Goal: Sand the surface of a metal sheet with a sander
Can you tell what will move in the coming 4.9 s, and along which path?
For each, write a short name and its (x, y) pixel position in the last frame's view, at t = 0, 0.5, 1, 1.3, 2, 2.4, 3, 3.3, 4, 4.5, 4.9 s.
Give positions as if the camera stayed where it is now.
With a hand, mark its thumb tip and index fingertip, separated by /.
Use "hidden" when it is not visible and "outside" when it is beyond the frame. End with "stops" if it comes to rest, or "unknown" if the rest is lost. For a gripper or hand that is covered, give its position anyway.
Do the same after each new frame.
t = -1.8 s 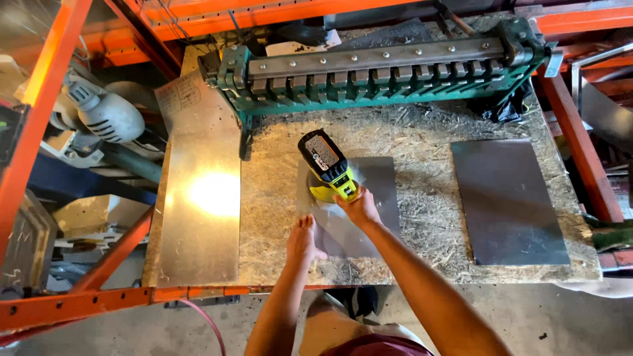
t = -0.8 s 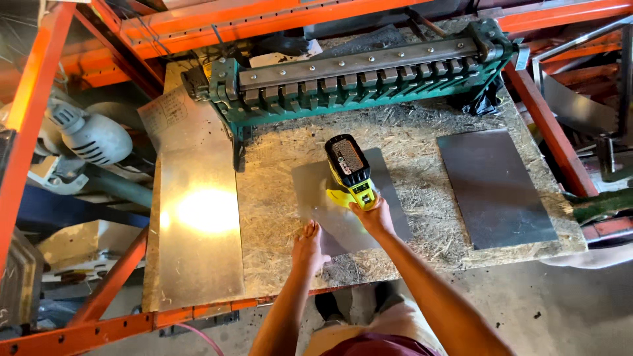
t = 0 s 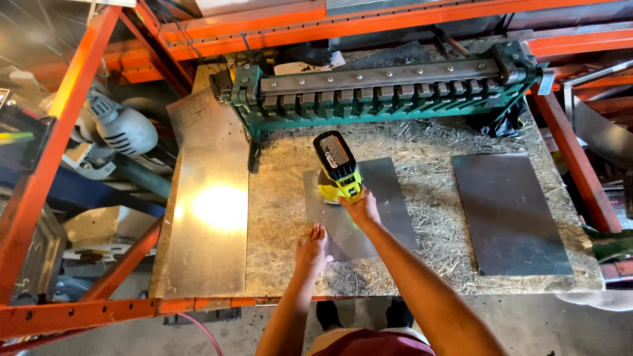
yellow and black cordless sander: (338, 170) (350, 190) (360, 226) (363, 218) (358, 175) (360, 171) (384, 216) (385, 220) (371, 184) (381, 173) (383, 198)
left hand: (329, 259)/(323, 227) (332, 259)/(319, 224) (321, 252)/(320, 223) (317, 255)/(317, 220) (333, 262)/(313, 221) (331, 261)/(316, 220) (317, 247)/(325, 219) (321, 245)/(328, 226) (330, 268)/(328, 226) stops
right hand: (339, 198)/(348, 192) (349, 222)/(357, 216) (361, 258)/(367, 253) (366, 252)/(373, 249) (357, 205)/(367, 201) (358, 201)/(368, 196) (381, 251)/(390, 250) (382, 254)/(393, 253) (372, 214)/(382, 212) (375, 202)/(386, 200) (375, 227)/(385, 223)

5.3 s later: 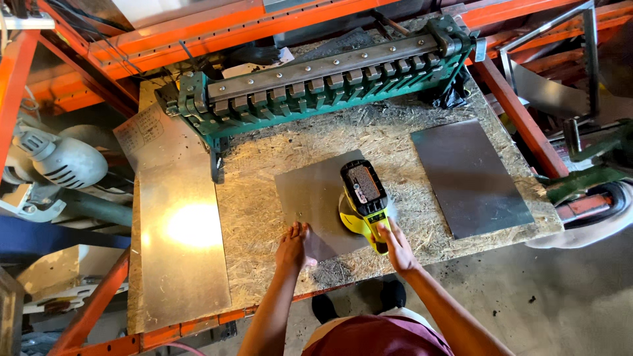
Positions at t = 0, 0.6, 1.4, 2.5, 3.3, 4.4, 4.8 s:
yellow and black cordless sander: (365, 204) (377, 209) (425, 172) (431, 171) stops
square metal sheet: (329, 207) (331, 206) (334, 206) (335, 206) (334, 204) (280, 194) (231, 205)
left hand: (302, 255)/(306, 224) (297, 254)/(307, 224) (316, 265)/(305, 225) (307, 245)/(299, 252) (299, 238)/(294, 244) (243, 246)/(243, 246) (206, 261)/(206, 260)
right hand: (377, 225)/(371, 229) (374, 246)/(379, 238) (421, 199)/(430, 198) (385, 229)/(396, 220) (386, 219)/(394, 224) (337, 201)/(340, 202) (289, 198)/(293, 198)

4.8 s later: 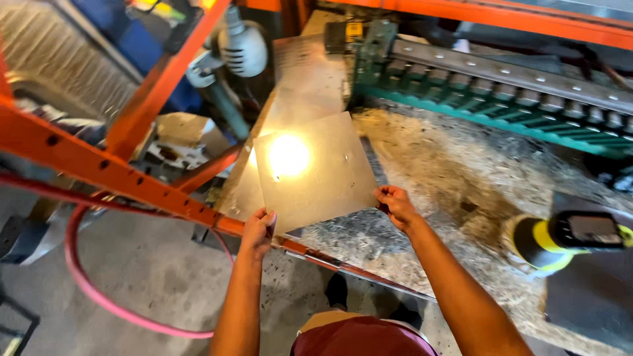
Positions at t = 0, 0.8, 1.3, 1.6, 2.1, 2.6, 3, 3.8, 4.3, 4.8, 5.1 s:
yellow and black cordless sander: (560, 238) (560, 238) (560, 238) (560, 238) (560, 238) (560, 238) (560, 238) (571, 202) (573, 214) (576, 212) (579, 213)
square metal sheet: (315, 172) (286, 174) (271, 195) (271, 197) (272, 194) (285, 185) stops
rectangular metal sheet: (596, 277) (596, 277) (596, 277) (596, 277) (596, 277) (596, 277) (596, 277) (596, 277) (585, 241) (596, 238) (621, 229)
left hand: (275, 211)/(275, 211) (243, 198)/(240, 194) (220, 207)/(214, 204) (227, 212)/(217, 208) (235, 216)/(223, 216) (306, 223)/(296, 207) (417, 228)/(411, 216) (573, 217)/(553, 170) (552, 199)/(576, 167) (556, 199)/(560, 159) (561, 194)/(559, 169)
right hand: (374, 189)/(377, 191) (331, 210)/(337, 212) (299, 239)/(309, 239) (301, 242)/(309, 240) (305, 235)/(314, 231) (424, 241)/(426, 237) (544, 250)/(546, 252) (616, 279)/outside (602, 286)/(620, 309) (629, 293)/outside outside

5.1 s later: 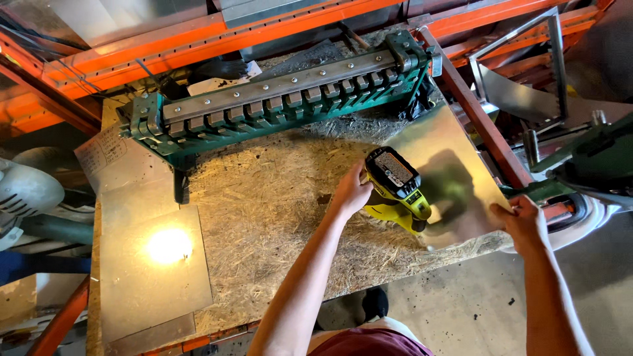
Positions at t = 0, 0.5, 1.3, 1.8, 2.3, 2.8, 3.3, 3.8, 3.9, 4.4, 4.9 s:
yellow and black cordless sander: (395, 191) (392, 190) (392, 190) (392, 190) (392, 190) (392, 190) (392, 190) (390, 190) (394, 190) (393, 194) (375, 197)
rectangular metal sheet: (446, 178) (460, 154) (321, 133) (271, 170) (277, 213) (292, 224) (294, 221) (288, 220) stops
left hand: (371, 184)/(366, 158) (366, 179)/(362, 164) (254, 153)/(239, 159) (196, 202)/(189, 205) (227, 233)/(221, 239) (250, 245)/(239, 254) (255, 256)/(235, 247) (281, 263)/(254, 239) stops
right hand: (492, 205)/(504, 208) (518, 173)/(538, 185) (409, 125)/(418, 110) (318, 132)/(324, 104) (321, 207)/(337, 186) (329, 221)/(340, 207) (354, 226)/(358, 222) (414, 202)/(430, 183) (405, 217)/(415, 208) (389, 213)/(383, 209) (391, 206)/(381, 223)

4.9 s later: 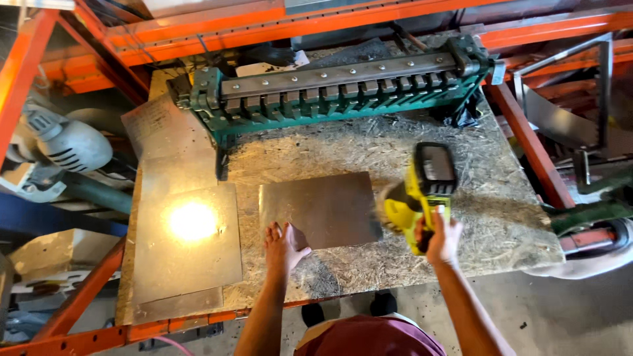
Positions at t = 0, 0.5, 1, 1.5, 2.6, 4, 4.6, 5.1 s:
yellow and black cordless sander: (425, 196) (377, 204) (382, 210) (375, 189) (356, 202) (324, 185) (333, 213) (309, 207)
rectangular metal sheet: (319, 212) (320, 213) (323, 212) (324, 210) (326, 209) (332, 207) stops
left hand: (311, 251)/(287, 224) (309, 247)/(290, 224) (312, 248)/(292, 219) (311, 246)/(293, 219) (313, 246)/(295, 218) (296, 246)/(293, 239) (291, 248)/(278, 228) (288, 250)/(280, 230)
right hand: (437, 208)/(424, 223) (365, 224)/(377, 234) (368, 247)/(377, 252) (363, 223)/(371, 229) (347, 240)/(356, 239) (319, 221)/(327, 222) (329, 254)/(335, 256) (310, 244)/(317, 247)

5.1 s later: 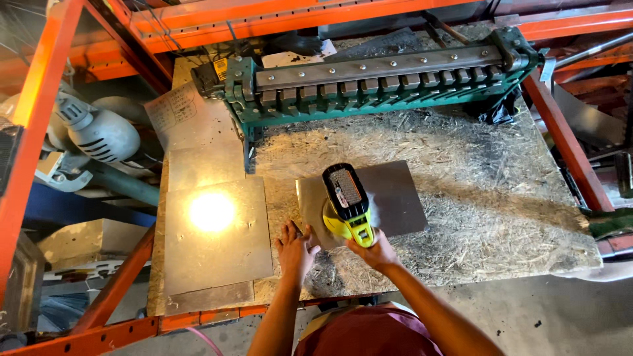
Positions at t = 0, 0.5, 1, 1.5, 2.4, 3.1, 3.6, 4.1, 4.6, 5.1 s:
yellow and black cordless sander: (347, 206) (332, 174) (316, 177) (350, 176) (397, 177) (389, 230) (369, 192) (353, 185) (372, 230) (384, 205)
left hand: (318, 248)/(310, 227) (318, 247)/(309, 226) (317, 246)/(308, 226) (318, 247)/(308, 226) (329, 257)/(322, 214) (324, 258)/(320, 212) (326, 257)/(320, 215) (328, 257)/(319, 214) (321, 252)/(317, 211) (321, 252)/(319, 213)
right hand: (346, 244)/(354, 247) (326, 210)/(332, 212) (311, 212)/(318, 209) (344, 212)/(351, 209) (388, 213)/(394, 216) (385, 269)/(394, 278) (364, 230)/(371, 233) (352, 224)/(360, 223) (373, 272)/(377, 273) (382, 243)/(389, 248)

